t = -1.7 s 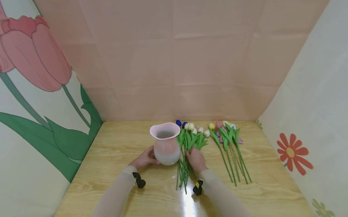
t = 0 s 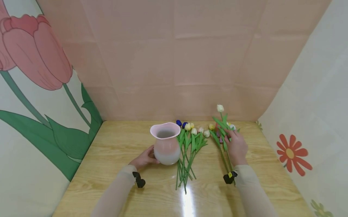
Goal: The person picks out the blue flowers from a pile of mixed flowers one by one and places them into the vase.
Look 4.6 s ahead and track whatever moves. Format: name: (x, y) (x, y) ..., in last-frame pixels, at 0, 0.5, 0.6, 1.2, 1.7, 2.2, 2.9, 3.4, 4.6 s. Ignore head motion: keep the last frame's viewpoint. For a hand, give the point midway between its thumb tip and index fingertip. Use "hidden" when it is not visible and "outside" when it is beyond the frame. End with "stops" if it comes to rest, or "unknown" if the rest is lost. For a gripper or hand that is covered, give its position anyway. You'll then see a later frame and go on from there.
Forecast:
white tulip: (227, 137) (231, 145) stops
white tulip: (193, 156) (193, 156) (193, 156) (193, 156) (193, 156) (193, 156) (193, 156) (208, 142) (233, 144)
right hand: (234, 133) (238, 142) (238, 143) (238, 147) (226, 138) (209, 149) (204, 155) (215, 141) (242, 137)

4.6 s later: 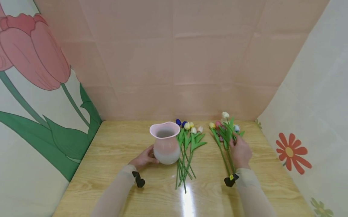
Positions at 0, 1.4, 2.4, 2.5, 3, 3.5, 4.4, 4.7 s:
white tulip: (233, 143) (235, 150) stops
pale yellow tulip: (185, 151) (185, 151) (185, 151) (185, 151) (185, 151) (185, 151) (191, 138) (198, 128)
right hand: (241, 136) (240, 148) (211, 149) (206, 150) (193, 151) (193, 152) (199, 134) (207, 126)

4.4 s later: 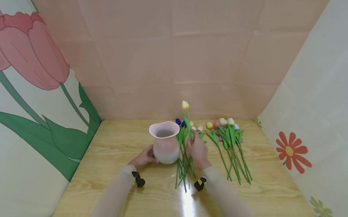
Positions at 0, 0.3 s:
pale yellow tulip: (190, 137) (198, 127)
right hand: (199, 134) (207, 125)

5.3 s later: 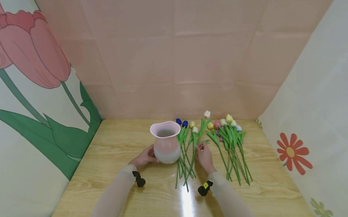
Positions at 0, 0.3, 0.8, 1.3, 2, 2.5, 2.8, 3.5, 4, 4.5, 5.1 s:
pale pink tulip: (197, 146) (200, 136) (211, 127) (223, 134) (222, 143) stops
white tulip: (194, 151) (194, 151) (194, 151) (194, 151) (194, 151) (194, 151) (194, 151) (194, 151) (194, 151) (194, 153) (197, 141)
right hand: (206, 146) (208, 139) (220, 131) (231, 133) (229, 142) (230, 145) (231, 146) (218, 138) (204, 154) (202, 156) (204, 139)

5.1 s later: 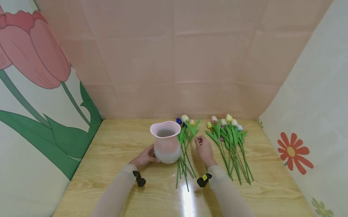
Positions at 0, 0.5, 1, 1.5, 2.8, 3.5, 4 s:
white tulip: (197, 141) (205, 133) (221, 131) (227, 138) (228, 144) stops
right hand: (205, 139) (212, 130) (228, 129) (235, 133) (236, 143) (226, 133) (205, 140)

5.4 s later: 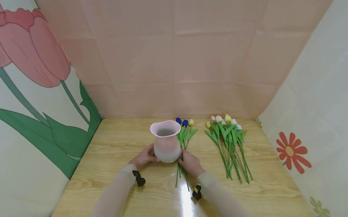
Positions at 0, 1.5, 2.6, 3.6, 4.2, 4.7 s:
pinkish white tulip: (182, 158) (203, 134) (211, 146) stops
right hand: (189, 158) (209, 130) (220, 144) (203, 141) (190, 155) (190, 155)

